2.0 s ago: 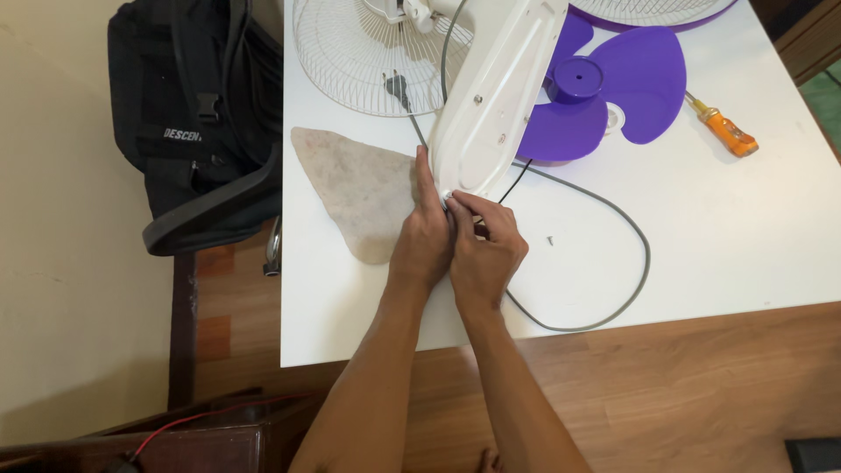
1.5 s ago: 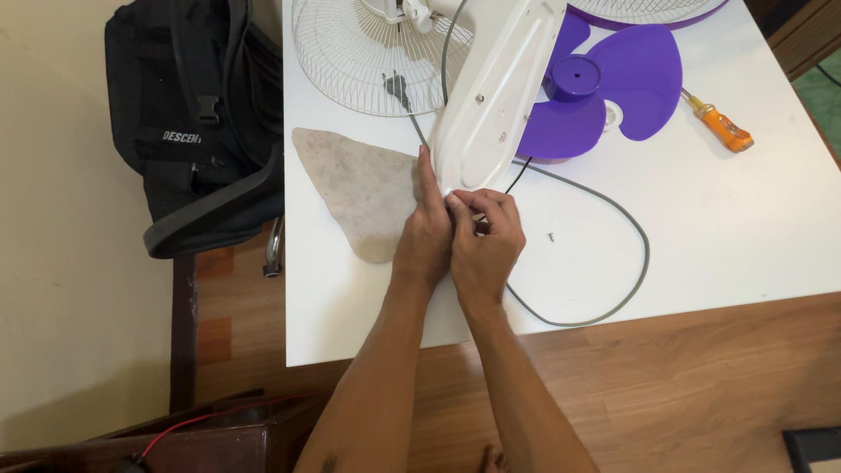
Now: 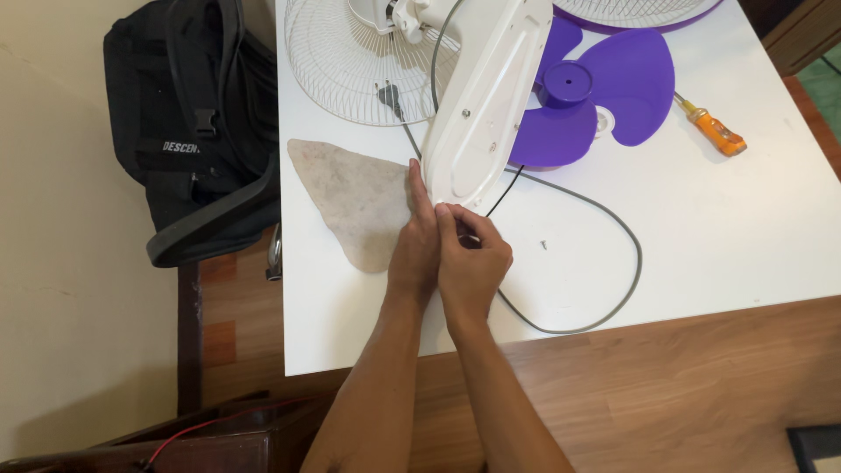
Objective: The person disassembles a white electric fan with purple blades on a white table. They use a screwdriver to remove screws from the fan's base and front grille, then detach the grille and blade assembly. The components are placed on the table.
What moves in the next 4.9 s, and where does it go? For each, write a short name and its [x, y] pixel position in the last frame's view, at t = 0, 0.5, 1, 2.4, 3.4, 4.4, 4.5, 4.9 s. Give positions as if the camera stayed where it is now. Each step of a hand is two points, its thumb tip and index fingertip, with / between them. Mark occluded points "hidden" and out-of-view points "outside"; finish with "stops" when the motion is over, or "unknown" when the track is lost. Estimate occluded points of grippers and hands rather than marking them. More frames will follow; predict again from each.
white fan body with base: [484, 102] [484, 104] [483, 107] [469, 102] [465, 98] stops
small metal screw: [443, 204] [438, 203] [439, 203] [416, 197] stops
small metal screw: [543, 244] [543, 244] [543, 244] [481, 207] [456, 202] stops
left hand: [446, 217]/[407, 164] [440, 217]/[407, 173] [439, 219]/[411, 170] [437, 198]/[389, 157] [427, 198]/[385, 163] stops
right hand: [444, 210]/[446, 211] [438, 208]/[440, 219] [440, 205]/[444, 216] [492, 202]/[494, 197] [457, 205]/[477, 193] [457, 206]/[486, 185] [458, 204]/[488, 188] [455, 201]/[477, 193]

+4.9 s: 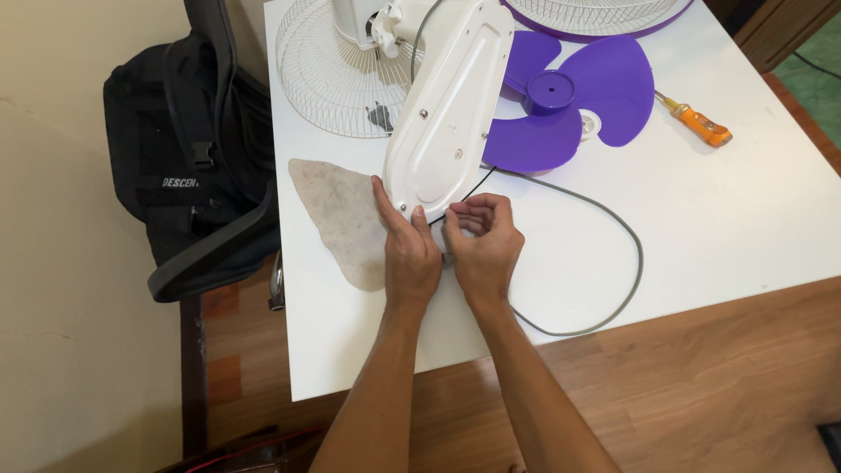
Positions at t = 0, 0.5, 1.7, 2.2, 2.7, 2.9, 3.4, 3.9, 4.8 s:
orange-handled screwdriver: [698, 122] [698, 122] [698, 122] [698, 122] [698, 122] [698, 122] [698, 122] [698, 122] [509, 237]
white fan body with base: [445, 112] [446, 112] [445, 112] [445, 113] [445, 111] [444, 113] [446, 115] [451, 130] [453, 116]
left hand: [418, 210]/[373, 178] [418, 209]/[375, 178] [417, 208]/[372, 178] [419, 210]/[373, 180] [418, 210]/[373, 181] [418, 212]/[372, 183] [419, 213]/[372, 181] [428, 223]/[381, 192] [455, 214]/[418, 201]
right hand: [448, 211]/[470, 202] [450, 213]/[464, 206] [450, 214]/[462, 209] [450, 209]/[461, 210] [451, 211]/[454, 215] [450, 201]/[458, 219] [474, 213]/[480, 208] [672, 156]/[698, 121] [499, 240]/[498, 223]

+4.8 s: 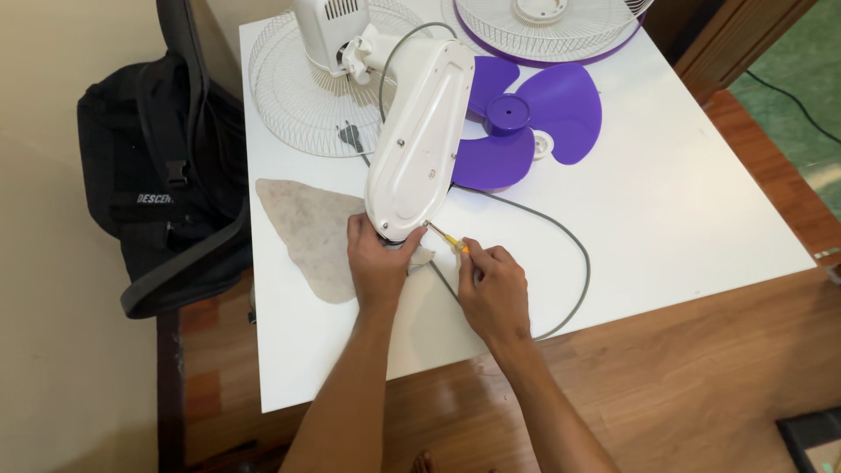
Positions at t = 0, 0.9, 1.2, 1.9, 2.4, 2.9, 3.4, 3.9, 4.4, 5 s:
orange-handled screwdriver: [468, 252] [468, 257] [466, 250] [468, 240] [463, 247] [466, 243] [462, 244] [464, 243] [460, 236] [450, 251]
left hand: [423, 230]/[389, 217] [423, 230]/[393, 214] [422, 229]/[393, 215] [419, 229]/[390, 214] [419, 227]/[389, 210] [416, 227]/[390, 212] [414, 226]/[390, 211] [412, 226]/[386, 211] [405, 222]/[384, 210] [402, 223]/[382, 214]
right hand: [463, 255]/[463, 238] [463, 262]/[464, 244] [464, 256]/[463, 236] [476, 241]/[486, 234] [446, 245]/[470, 225] [458, 242]/[469, 235] [469, 234]/[467, 257] [450, 239]/[464, 232] [458, 223]/[462, 228] [451, 232]/[443, 255]

